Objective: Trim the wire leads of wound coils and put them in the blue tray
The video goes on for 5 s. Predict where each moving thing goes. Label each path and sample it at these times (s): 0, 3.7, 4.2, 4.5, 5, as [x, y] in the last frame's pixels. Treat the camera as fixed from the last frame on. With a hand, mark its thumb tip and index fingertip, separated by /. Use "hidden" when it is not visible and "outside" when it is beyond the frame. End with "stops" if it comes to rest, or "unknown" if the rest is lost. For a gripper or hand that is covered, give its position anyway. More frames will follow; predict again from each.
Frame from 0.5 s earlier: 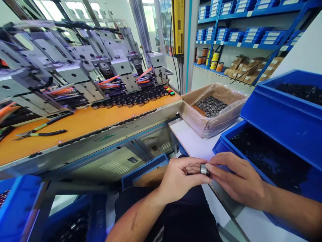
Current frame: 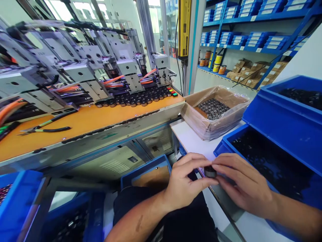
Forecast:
grey metal stator core: hidden hidden hidden [211, 116] [193, 164]
left hand: [219, 185]/[214, 164] [212, 122]/[210, 120] [212, 116]/[209, 115] [215, 124]/[208, 123] [201, 175]/[199, 157]

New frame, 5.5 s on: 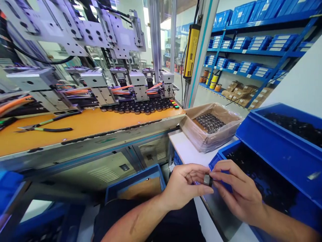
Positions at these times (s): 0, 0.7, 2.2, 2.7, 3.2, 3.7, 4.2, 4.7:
grey metal stator core: [207, 179] [205, 178] [188, 173] [184, 168] [195, 169] [204, 176] [202, 175] [206, 177]
black plastic end cap: [211, 182] [209, 180] [185, 173] [181, 168] [192, 168] [201, 175] [199, 174] hidden
left hand: [216, 198]/[210, 172] [212, 195]/[208, 173] [203, 198]/[200, 167] [191, 193]/[192, 162] [206, 184]/[202, 165] [214, 190]/[210, 169] [212, 190]/[207, 171] [217, 193]/[208, 173]

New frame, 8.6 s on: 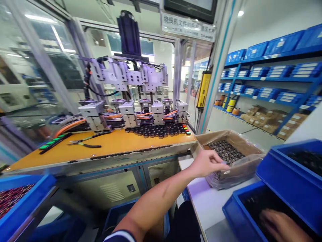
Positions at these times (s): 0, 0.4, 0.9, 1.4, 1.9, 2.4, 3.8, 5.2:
grey metal stator core: [224, 165] [203, 209] [212, 231] [214, 231] [214, 232] [214, 234] [213, 236] [203, 225]
black plastic end cap: hidden [241, 208] [219, 238] [218, 235] [219, 236] [219, 238] hidden [200, 223]
left hand: [234, 168]/[223, 165] [212, 236]/[210, 208] outside/[219, 222] outside/[219, 223] outside/[220, 224] outside/[220, 225] outside/[220, 228] outside/[210, 214]
right hand: [261, 217]/[259, 218] [246, 214]/[243, 211] [228, 237]/[219, 233] outside/[219, 229] outside/[217, 229] outside/[217, 230] outside/[217, 236] unknown

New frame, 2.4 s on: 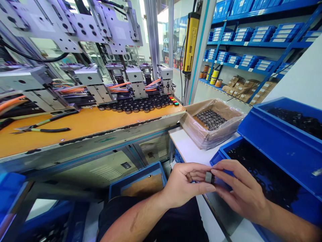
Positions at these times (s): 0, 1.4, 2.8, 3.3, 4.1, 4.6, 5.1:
grey metal stator core: [208, 177] [208, 179] [199, 174] [193, 168] [208, 175] [207, 175] [214, 177]
black plastic end cap: [213, 179] hidden [196, 173] [190, 167] hidden hidden hidden
left hand: [216, 194]/[212, 170] [217, 199]/[213, 172] [209, 191]/[204, 165] [202, 181]/[202, 162] [218, 191]/[214, 170] [217, 192]/[213, 170] [225, 195]/[215, 169]

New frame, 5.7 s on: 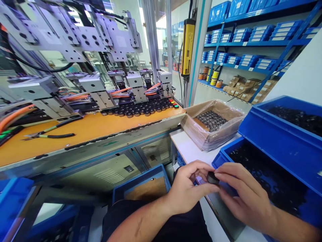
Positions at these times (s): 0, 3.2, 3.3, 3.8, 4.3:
grey metal stator core: hidden [188, 162] [188, 166] [195, 179] [204, 180]
black plastic end cap: hidden hidden [230, 153] [209, 181] [209, 180]
left hand: [222, 193]/[215, 171] [193, 170]/[193, 157] [192, 176]/[192, 160] [202, 192]/[200, 173] [213, 197]/[208, 175]
right hand: [222, 182]/[216, 178] [240, 158]/[237, 155] [234, 160]/[231, 158] [212, 186]/[212, 189] [213, 183]/[209, 185]

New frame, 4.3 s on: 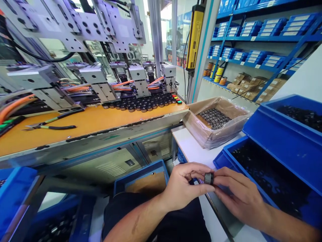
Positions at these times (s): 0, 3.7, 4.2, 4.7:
grey metal stator core: [208, 178] [191, 171] [204, 182] [203, 184]
black plastic end cap: [212, 179] [188, 171] [193, 177] [199, 184]
left hand: [216, 196]/[212, 174] [200, 187]/[199, 167] [214, 200]/[210, 177] [212, 203]/[208, 177]

